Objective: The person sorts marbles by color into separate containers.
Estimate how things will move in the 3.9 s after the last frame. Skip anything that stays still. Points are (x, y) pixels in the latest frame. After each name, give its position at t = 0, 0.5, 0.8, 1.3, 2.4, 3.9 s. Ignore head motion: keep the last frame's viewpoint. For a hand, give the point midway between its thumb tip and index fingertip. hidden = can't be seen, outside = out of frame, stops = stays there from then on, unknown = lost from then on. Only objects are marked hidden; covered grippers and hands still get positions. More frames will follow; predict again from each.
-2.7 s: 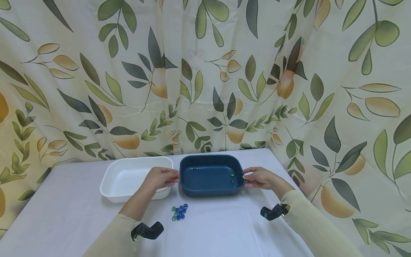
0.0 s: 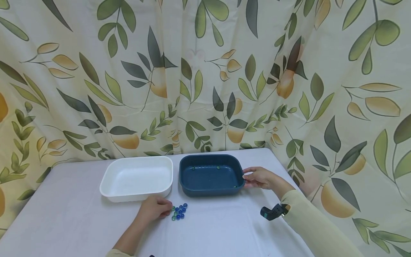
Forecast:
green glass marble: (173, 208) (173, 208) (173, 208) (173, 206) (179, 194) (183, 172)
left hand: (179, 206) (180, 208) (180, 208) (179, 207) (187, 195) (191, 171)

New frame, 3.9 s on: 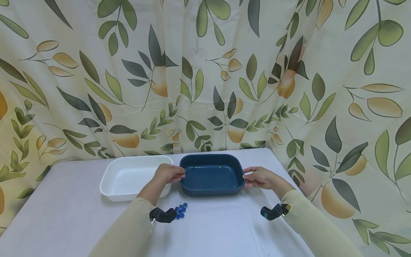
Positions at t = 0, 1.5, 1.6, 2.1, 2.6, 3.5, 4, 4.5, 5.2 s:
green glass marble: (184, 172) (231, 186) stops
left hand: (191, 171) (192, 170) (192, 170) (191, 173) (184, 186) (178, 211) (180, 216) stops

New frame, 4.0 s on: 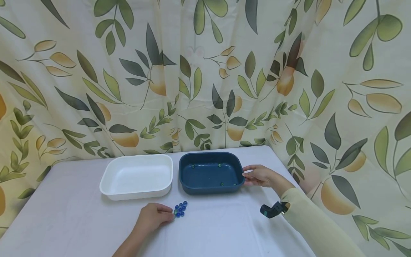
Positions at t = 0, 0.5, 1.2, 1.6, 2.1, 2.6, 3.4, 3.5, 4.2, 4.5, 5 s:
green glass marble: (174, 216) (175, 216) (174, 215) (172, 213) (172, 208) (177, 194) (190, 173) (191, 173) (229, 179) stops
left hand: (180, 214) (182, 215) (181, 215) (179, 213) (179, 207) (185, 195) (199, 174) (200, 173) stops

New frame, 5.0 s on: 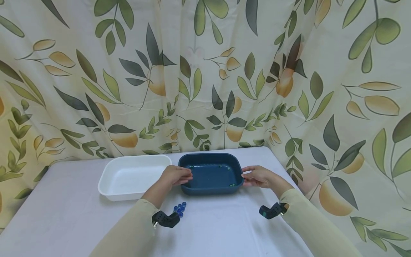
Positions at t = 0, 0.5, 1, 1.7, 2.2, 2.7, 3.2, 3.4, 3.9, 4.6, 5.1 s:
green glass marble: (174, 212) (174, 212) (174, 212) (174, 212) (175, 212) (175, 211) (174, 211) (173, 209) (178, 196) (185, 175) (186, 172)
left hand: (198, 171) (193, 176) (186, 186) (179, 206) (181, 211) (182, 212) (181, 211) (180, 208) (185, 195) (192, 173) (193, 170)

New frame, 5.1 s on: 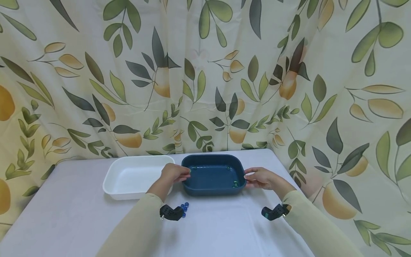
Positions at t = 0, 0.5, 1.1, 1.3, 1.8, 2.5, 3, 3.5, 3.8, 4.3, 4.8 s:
green glass marble: (190, 172) (220, 169) stops
left hand: (196, 171) (195, 171) (196, 171) (196, 171) (197, 170) (177, 166) (149, 167) (124, 172) (112, 172) (114, 173) (115, 174)

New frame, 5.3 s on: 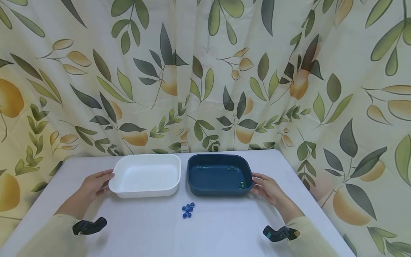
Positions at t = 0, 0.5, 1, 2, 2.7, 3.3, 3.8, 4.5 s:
right hand: (259, 176) (260, 186) (243, 198) (205, 202) (200, 203) stops

